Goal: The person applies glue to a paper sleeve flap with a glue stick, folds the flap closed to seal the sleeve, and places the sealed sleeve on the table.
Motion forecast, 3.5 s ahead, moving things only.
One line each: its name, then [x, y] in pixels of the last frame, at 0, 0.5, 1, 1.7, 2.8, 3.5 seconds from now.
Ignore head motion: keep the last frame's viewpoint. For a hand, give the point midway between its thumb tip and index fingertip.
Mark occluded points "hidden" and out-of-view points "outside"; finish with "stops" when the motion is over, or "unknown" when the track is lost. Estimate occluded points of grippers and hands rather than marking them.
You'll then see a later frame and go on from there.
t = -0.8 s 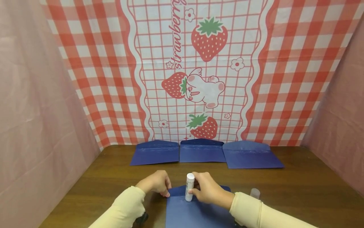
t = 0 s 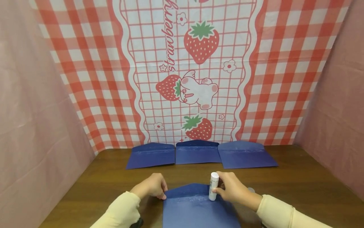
white glue stick: [213, 186] [225, 184] [228, 171] [220, 171] [213, 195] [211, 192]
left hand: [169, 196] [168, 195] [169, 185] [176, 189] [187, 196] [184, 197]
right hand: [215, 186] [227, 184] [229, 169] [219, 168] [211, 192] [210, 190]

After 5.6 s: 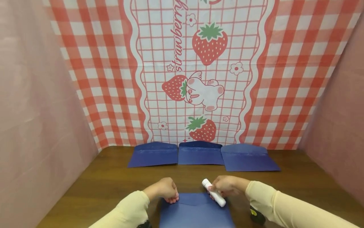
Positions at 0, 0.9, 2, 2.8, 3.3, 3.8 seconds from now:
white glue stick: [214, 193] [200, 195] [213, 192] [221, 192] [215, 192] [208, 195]
right hand: [211, 191] [198, 194] [210, 192] [218, 192] [212, 191] [205, 195]

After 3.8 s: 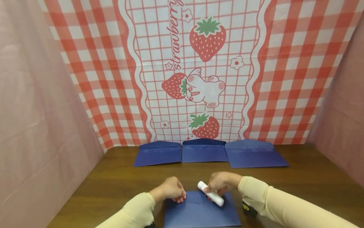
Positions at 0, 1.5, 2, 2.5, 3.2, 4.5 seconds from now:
white glue stick: [211, 193] [202, 193] [215, 181] [236, 178] [239, 183] [235, 197]
blue paper envelope: [201, 210] [203, 211] [197, 209] [198, 208] [199, 206] [189, 200]
left hand: [187, 196] [192, 196] [186, 192] [179, 198] [182, 203] [173, 190]
right hand: [209, 193] [200, 192] [213, 179] [232, 174] [234, 179] [232, 192]

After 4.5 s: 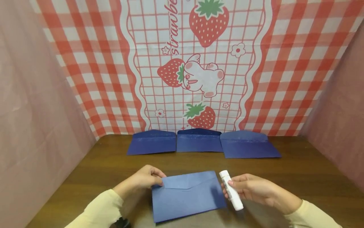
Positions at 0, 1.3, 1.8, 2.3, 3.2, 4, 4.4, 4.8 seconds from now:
blue paper envelope: [188, 196] [121, 182] [124, 179] stops
left hand: [168, 182] [106, 175] [110, 172] unknown

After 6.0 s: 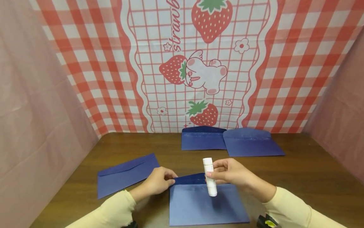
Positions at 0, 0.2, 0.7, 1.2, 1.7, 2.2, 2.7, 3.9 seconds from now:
white glue stick: [210, 177] [203, 178] [184, 182] [179, 180] [177, 180] [178, 180] [187, 178] [223, 177]
left hand: [180, 180] [179, 183] [176, 186] stops
right hand: [209, 172] [203, 176] [185, 180] [180, 178] [177, 179] [177, 179] [187, 177] [221, 175]

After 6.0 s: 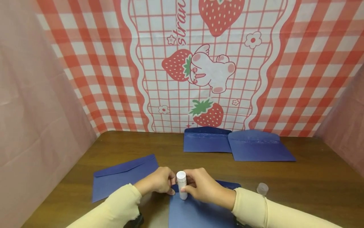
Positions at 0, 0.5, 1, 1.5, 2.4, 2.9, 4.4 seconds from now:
white glue stick: [182, 185] [198, 185] [215, 185] [233, 184] [199, 184] [178, 186] [217, 185]
right hand: [182, 185] [197, 184] [213, 183] [231, 183] [198, 183] [178, 186] [215, 185]

